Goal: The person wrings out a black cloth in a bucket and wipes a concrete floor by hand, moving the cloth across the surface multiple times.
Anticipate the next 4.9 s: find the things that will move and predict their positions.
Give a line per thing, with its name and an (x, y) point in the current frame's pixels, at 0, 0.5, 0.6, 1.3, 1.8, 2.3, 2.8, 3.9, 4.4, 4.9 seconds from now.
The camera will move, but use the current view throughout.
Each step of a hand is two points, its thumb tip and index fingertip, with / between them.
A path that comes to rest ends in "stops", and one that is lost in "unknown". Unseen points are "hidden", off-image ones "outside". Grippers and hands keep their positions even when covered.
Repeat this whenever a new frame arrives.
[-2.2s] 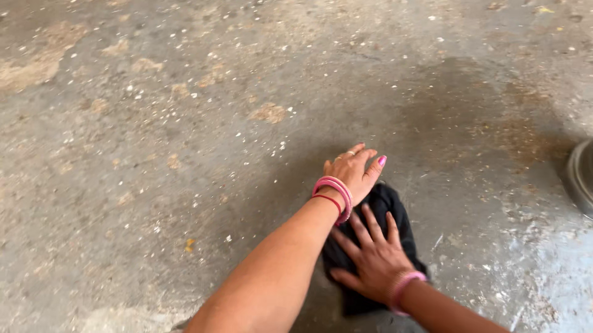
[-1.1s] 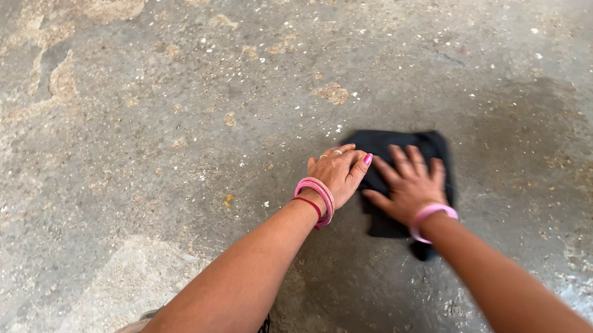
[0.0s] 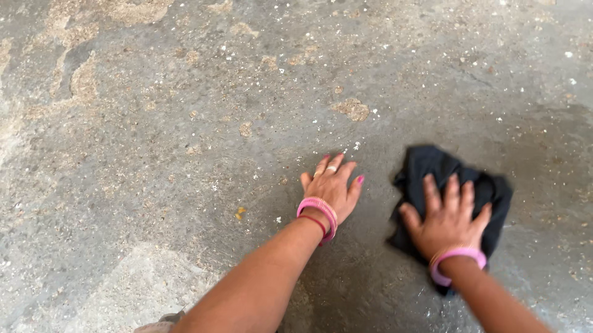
black cloth: (449, 211) (374, 169) (373, 165) (355, 169) (361, 162) (305, 265) (268, 322) (230, 311) (209, 277) (138, 243)
left hand: (359, 181)/(352, 165) (334, 164)/(331, 137) (332, 168)/(323, 141) (318, 215)/(304, 158) (320, 205)/(301, 151) (267, 265)/(278, 225) (242, 252)/(257, 224) (203, 252)/(207, 228) (233, 270)/(223, 239) (161, 228)/(148, 207)
right hand: (399, 211)/(423, 177) (342, 171)/(347, 145) (339, 170)/(346, 144) (331, 177)/(341, 152) (335, 166)/(344, 139) (274, 282)/(283, 242) (240, 323)/(252, 281) (187, 325)/(205, 283) (245, 224)/(246, 212) (229, 226)/(234, 200)

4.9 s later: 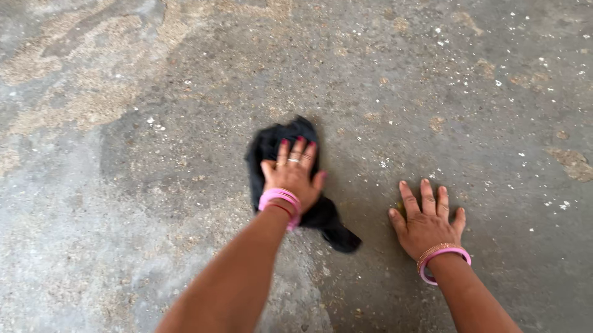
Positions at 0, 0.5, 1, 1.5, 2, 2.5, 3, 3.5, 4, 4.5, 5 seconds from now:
black cloth: (291, 178) (322, 257) (248, 195) (252, 231) (298, 265) (285, 246) (226, 249) (239, 263) (149, 235) (184, 248) (166, 196)
left hand: (326, 175)/(315, 146) (370, 312)/(370, 265) (274, 186)/(266, 159) (303, 243)/(292, 208) (295, 256)/(305, 224) (331, 256)/(310, 208) (243, 235)/(231, 201) (274, 271)/(267, 230) (159, 213)/(139, 189) (217, 253)/(218, 216) (177, 167)/(164, 143)
right hand: (392, 211)/(404, 184) (387, 212)/(398, 182) (368, 203)/(375, 174) (365, 204)/(372, 174) (374, 240)/(367, 211) (362, 222)/(359, 203) (316, 222)/(317, 202) (292, 211)/(293, 194) (288, 216)/(292, 195) (244, 206)/(248, 181) (215, 205)/(231, 164)

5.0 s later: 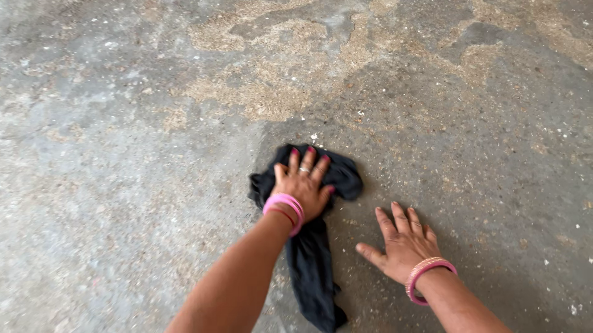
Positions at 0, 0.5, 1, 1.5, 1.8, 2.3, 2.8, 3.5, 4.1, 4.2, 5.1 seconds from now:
black cloth: (306, 211) (271, 180) (252, 260) (352, 311) (401, 328) outside outside outside outside outside outside
left hand: (331, 189)/(323, 158) (287, 158)/(258, 135) (282, 251)/(243, 224) outside/(392, 295) outside/(444, 320) (454, 325)/(459, 307) outside outside outside outside (399, 330)/(412, 300)
right hand: (359, 247)/(381, 209) (358, 258)/(374, 202) (357, 262)/(379, 211) (378, 256)/(387, 229) (451, 293)/(440, 267) outside outside outside outside outside outside

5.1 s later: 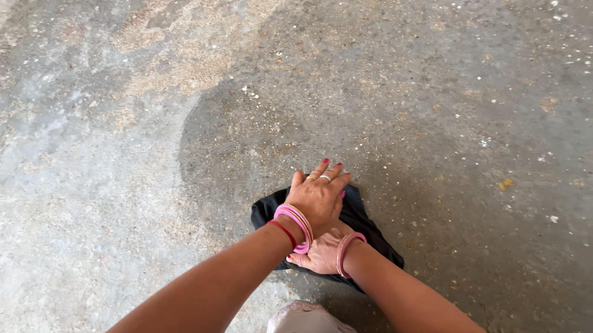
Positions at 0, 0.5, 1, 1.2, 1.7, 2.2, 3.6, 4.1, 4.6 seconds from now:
black cloth: (329, 236) (345, 253) (379, 188) (419, 179) (462, 213) (468, 212) (532, 183) hidden hidden
left hand: (338, 196)/(346, 174) (341, 183)/(351, 161) (375, 156)/(386, 133) (391, 150)/(405, 125) (412, 182)/(427, 154) (464, 250)/(470, 165) (551, 221)/(556, 188) unknown
right hand: (293, 262)/(288, 244) (292, 286)/(274, 267) (338, 180)/(346, 154) (386, 163)/(397, 140) (424, 207)/(433, 178) (471, 193)/(482, 161) (546, 188)/(577, 147) unknown

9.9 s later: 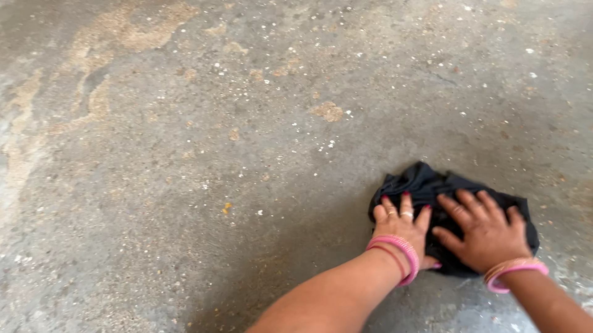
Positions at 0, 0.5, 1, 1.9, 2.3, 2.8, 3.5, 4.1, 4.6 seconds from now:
black cloth: (450, 220) (461, 238) (481, 238) (493, 251) (479, 240) (447, 239) (449, 222) (392, 254) (371, 259)
left hand: (435, 267)/(424, 206) (437, 283)/(437, 236) (463, 282)/(466, 246) (441, 284)/(453, 252) (429, 268)/(437, 231) (406, 266)/(396, 219) (406, 250)/(392, 207) (361, 288)/(350, 250) (331, 266)/(334, 254)
right hand: (439, 234)/(445, 195) (448, 268)/(456, 233) (489, 251)/(493, 222) (480, 275)/(494, 245) (468, 249)/(473, 219) (412, 244)/(418, 211) (416, 224)/(423, 189) (420, 239)/(411, 226) (351, 233)/(386, 221)

